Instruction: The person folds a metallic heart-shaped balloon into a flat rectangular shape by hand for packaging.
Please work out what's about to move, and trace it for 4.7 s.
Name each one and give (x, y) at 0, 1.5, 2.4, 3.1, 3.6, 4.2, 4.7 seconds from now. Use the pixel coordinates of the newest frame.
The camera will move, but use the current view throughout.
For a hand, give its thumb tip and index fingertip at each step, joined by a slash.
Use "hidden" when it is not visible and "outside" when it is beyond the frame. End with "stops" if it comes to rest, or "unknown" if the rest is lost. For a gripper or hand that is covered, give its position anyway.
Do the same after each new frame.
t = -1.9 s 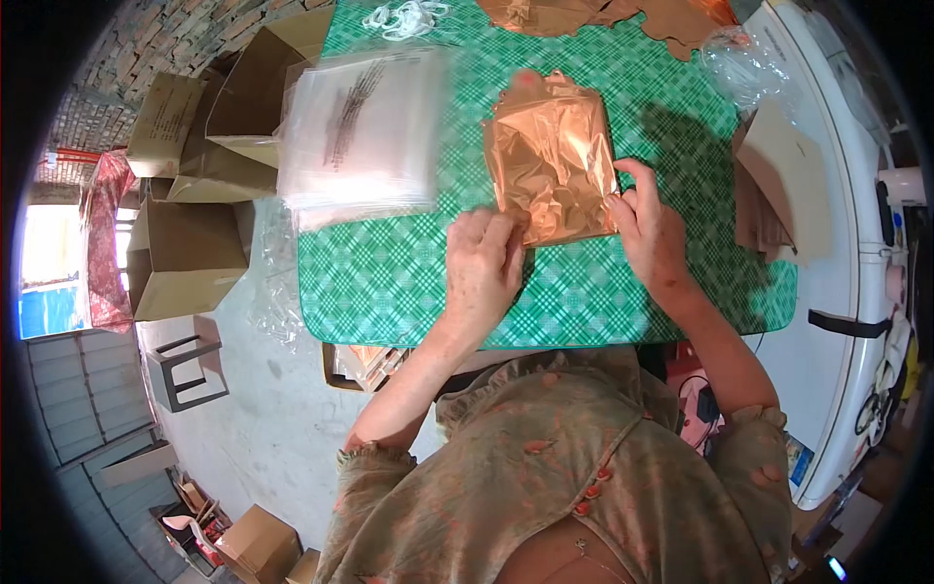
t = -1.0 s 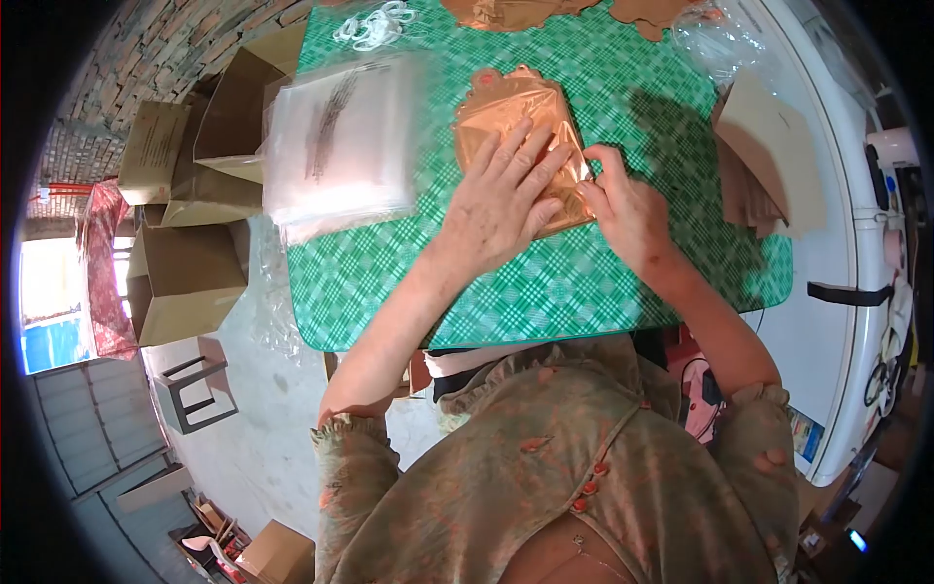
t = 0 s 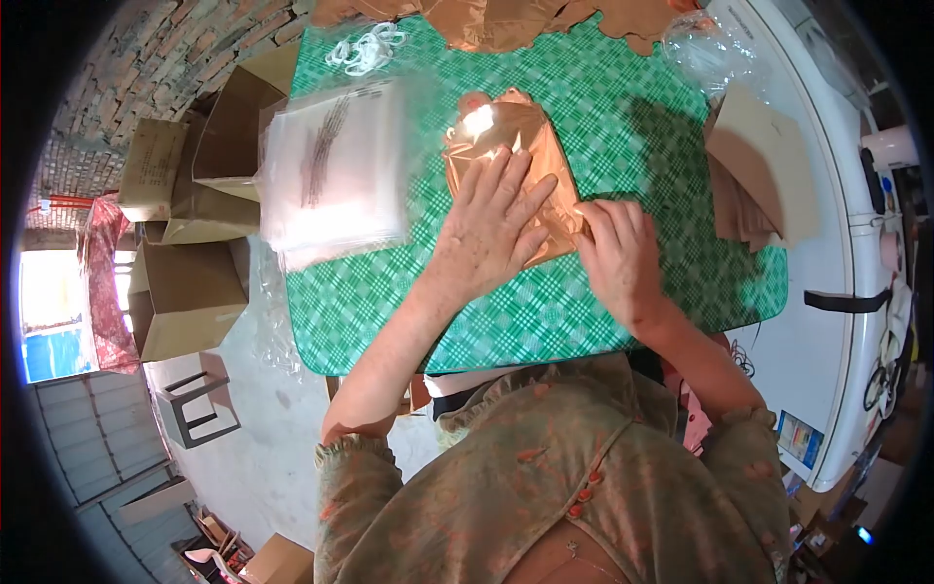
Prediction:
left hand: (542, 229)/(551, 178) (547, 236)/(553, 180) (550, 200)/(544, 141) (546, 190)/(544, 141) (545, 192)/(547, 144) stops
right hand: (580, 230)/(581, 212) (585, 147)/(572, 135) (586, 205)/(568, 170) (572, 210)/(548, 176) (582, 222)/(560, 197) (593, 246)/(587, 236) (582, 256)/(580, 228)

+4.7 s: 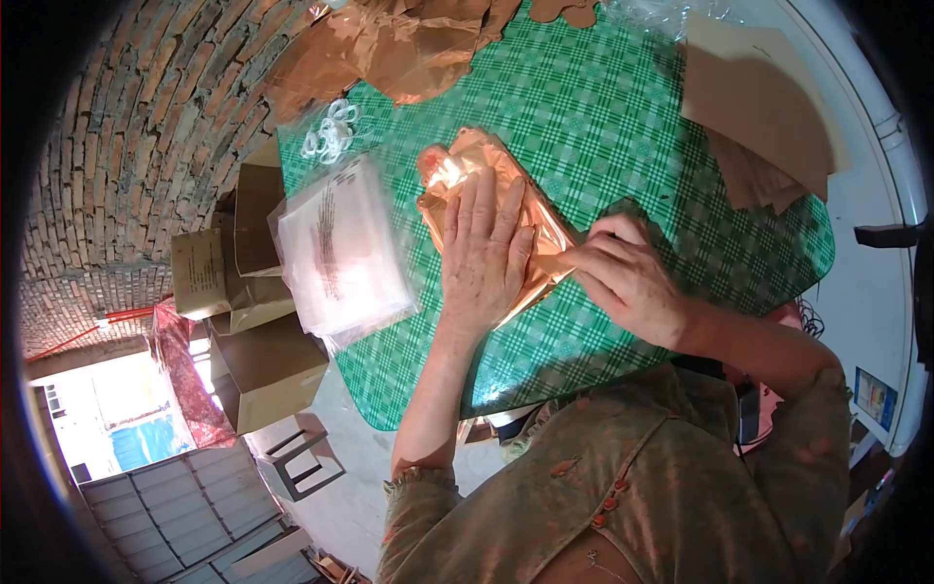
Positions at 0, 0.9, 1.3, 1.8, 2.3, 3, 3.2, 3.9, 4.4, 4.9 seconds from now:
right hand: (579, 283)/(566, 258) (593, 230)/(559, 196) (575, 228)/(545, 207) (574, 237)/(561, 225) (589, 260)/(571, 252) (578, 292)/(566, 263) (585, 301)/(573, 278) (557, 229)/(545, 220) (535, 197)/(516, 179) (536, 185)/(523, 175)

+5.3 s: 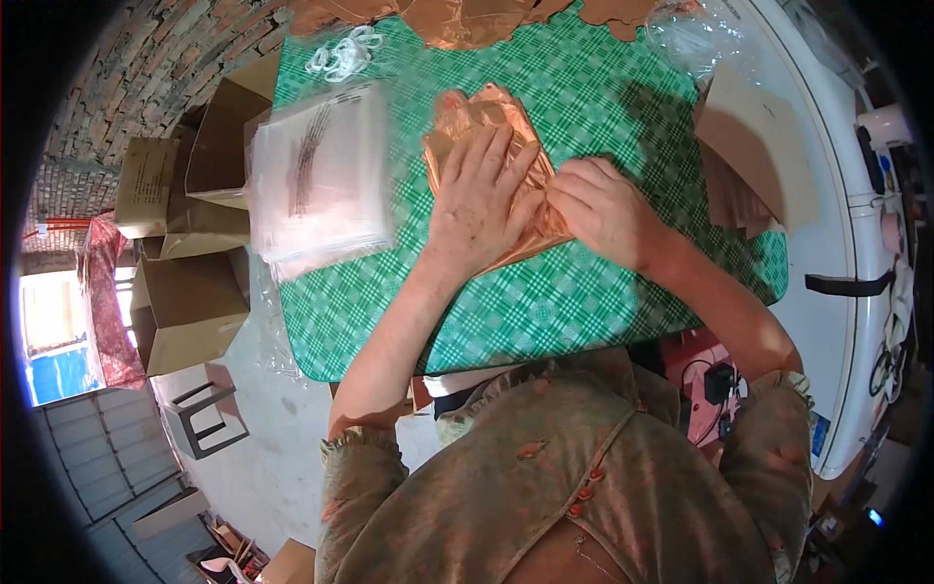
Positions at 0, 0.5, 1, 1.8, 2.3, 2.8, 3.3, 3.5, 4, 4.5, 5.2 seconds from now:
copper foil balloon: (496, 181) (496, 182) (499, 178) (497, 177) (503, 188) (559, 251) (560, 260) (558, 257) (557, 256) stops
left hand: (536, 194)/(533, 141) (534, 191)/(535, 142) (536, 192)/(529, 145) (533, 194)/(527, 139) (537, 209)/(538, 153) (580, 285)/(606, 239) (583, 285)/(597, 230) (582, 274)/(598, 221) (468, 273)/(483, 246) (478, 270)/(495, 244) (491, 280)/(503, 244)
right hand: (565, 215)/(560, 201) (586, 252)/(580, 236) (518, 116)/(536, 115) (495, 114)/(524, 111) (533, 140)/(530, 155) (612, 214)/(595, 232) (575, 235)/(575, 193) (574, 225)/(577, 188) (540, 239)/(527, 219) (541, 240)/(524, 216) (538, 243)/(516, 215)

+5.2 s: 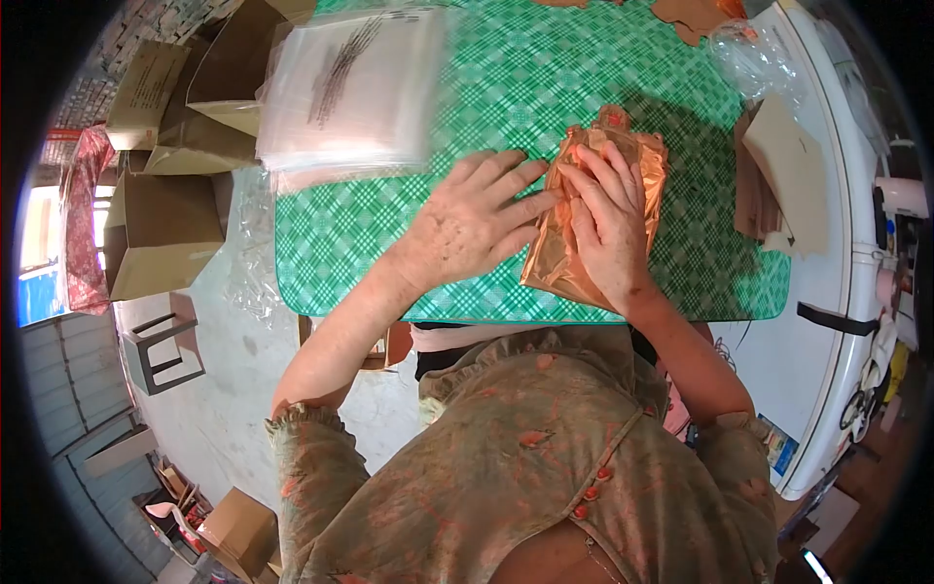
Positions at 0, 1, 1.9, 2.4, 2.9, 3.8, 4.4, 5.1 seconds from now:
copper foil balloon: (595, 216) (607, 215) (606, 202) (612, 212) (618, 213) stops
left hand: (530, 227)/(551, 192) (585, 251)/(596, 197) (607, 260)/(624, 202) (614, 257)/(630, 199) (619, 269)/(626, 202) (618, 233)/(644, 189) (629, 233)/(646, 183) (627, 232)/(644, 183)
right hand: (579, 202)/(565, 169) (598, 192)/(604, 151) (582, 290)/(627, 205) (661, 237)/(683, 178) (649, 285)/(667, 225) (636, 295)/(646, 239) (629, 266)/(637, 201) (635, 289)/(635, 222)

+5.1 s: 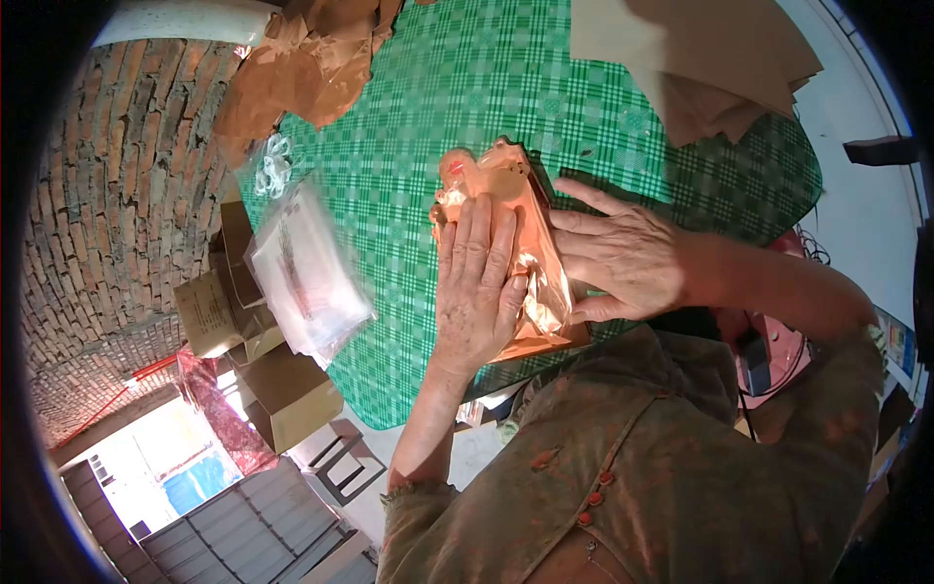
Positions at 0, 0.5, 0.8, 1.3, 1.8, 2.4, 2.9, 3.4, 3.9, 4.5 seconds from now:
copper foil balloon: (506, 255) (506, 254) (506, 254) (508, 253) (506, 251) (505, 250) (506, 257) (507, 265) (501, 266) (505, 348)
right hand: (571, 316)/(533, 250) (572, 311)/(536, 242) (574, 312)/(539, 249) (599, 343)/(559, 274) (590, 286)/(574, 246) (577, 240)/(542, 206) (526, 189)/(526, 151) (489, 190)/(499, 151) (505, 238)/(505, 231) (553, 317)/(518, 321)

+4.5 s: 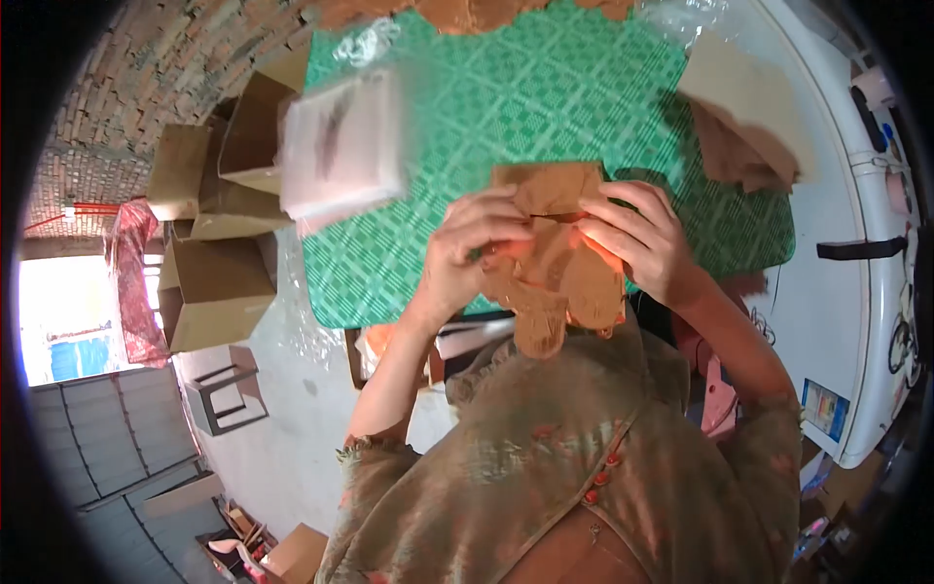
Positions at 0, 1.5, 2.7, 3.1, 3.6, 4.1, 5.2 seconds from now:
left hand: (517, 248)/(526, 232) (577, 195)/(581, 142) (586, 215)/(595, 170) (585, 214)/(598, 175) (584, 214)/(598, 173) (582, 214)/(597, 169) (587, 215)/(591, 169)
right hand: (603, 240)/(585, 224) (617, 285)/(601, 257) (618, 192)/(601, 167) (614, 188)/(599, 157) (630, 251)/(611, 226) (607, 293)/(587, 269) (517, 166)/(527, 151)

